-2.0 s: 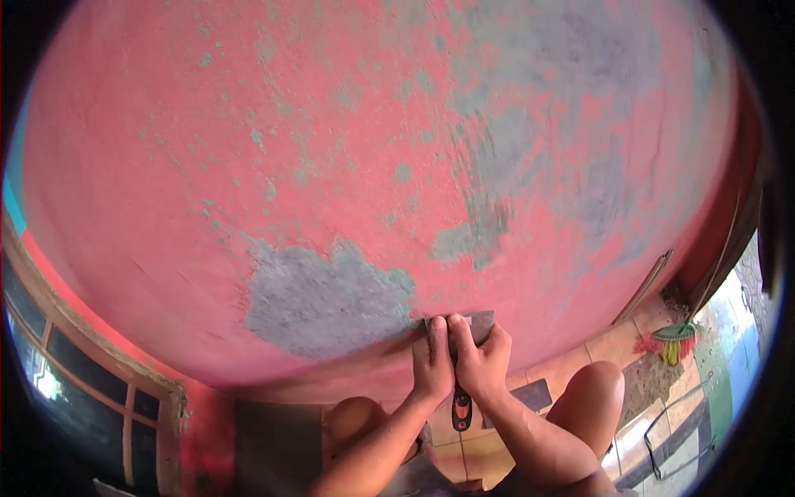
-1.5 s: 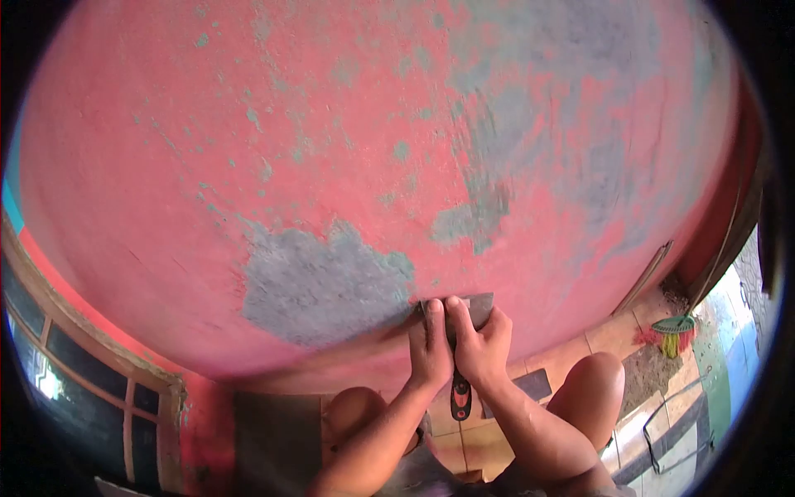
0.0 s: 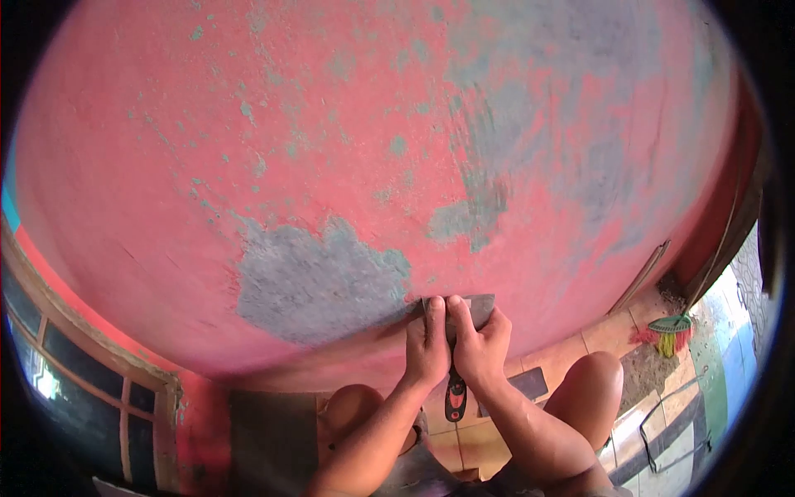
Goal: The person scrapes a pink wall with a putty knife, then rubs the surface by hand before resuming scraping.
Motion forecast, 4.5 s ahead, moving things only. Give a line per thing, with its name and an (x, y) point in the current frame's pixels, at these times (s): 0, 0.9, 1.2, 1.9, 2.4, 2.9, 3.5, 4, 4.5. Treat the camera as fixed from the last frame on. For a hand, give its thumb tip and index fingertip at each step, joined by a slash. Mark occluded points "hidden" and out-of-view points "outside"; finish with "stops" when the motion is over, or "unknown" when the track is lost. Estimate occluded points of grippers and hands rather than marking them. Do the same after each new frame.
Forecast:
metal putty knife with black and orange handle: (457, 347) (459, 349) (458, 350) (455, 348) (472, 348) (559, 322) (557, 325) (542, 331) (542, 321)
left hand: (434, 298)/(459, 310) (434, 301)/(453, 309) (435, 303)/(455, 311) (432, 304)/(457, 311) (444, 314)/(456, 322) (485, 335)/(439, 291) (502, 363)/(504, 315) (502, 367)/(505, 319) (497, 371)/(504, 322)
right hand: (458, 298)/(456, 311) (456, 301)/(456, 317) (456, 303)/(454, 318) (455, 300)/(453, 315) (470, 291)/(462, 310) (581, 253)/(562, 265) (578, 257)/(562, 267) (557, 267)/(542, 276) (570, 261)/(553, 268)

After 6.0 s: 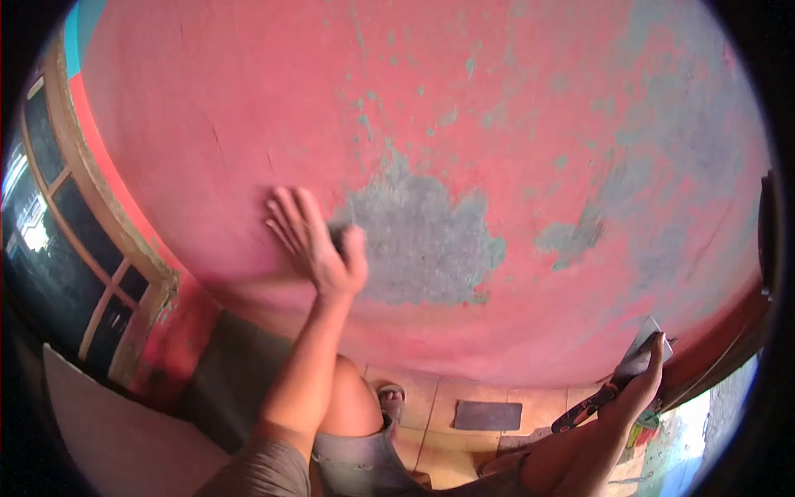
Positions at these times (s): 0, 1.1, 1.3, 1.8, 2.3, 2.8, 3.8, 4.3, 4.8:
metal putty knife with black and orange handle: (622, 378) (611, 376) (612, 376) (609, 376) (600, 376) stops
left hand: (353, 224)/(295, 189) (485, 336)/(503, 299) (471, 298)/(474, 254) (441, 282)/(408, 231) (489, 320)/(506, 285) (310, 234)/(271, 215) stops
right hand: (662, 339)/(648, 332) (654, 333)/(637, 326) (657, 334)/(640, 328) (652, 335)/(638, 328) (644, 332)/(628, 330) stops

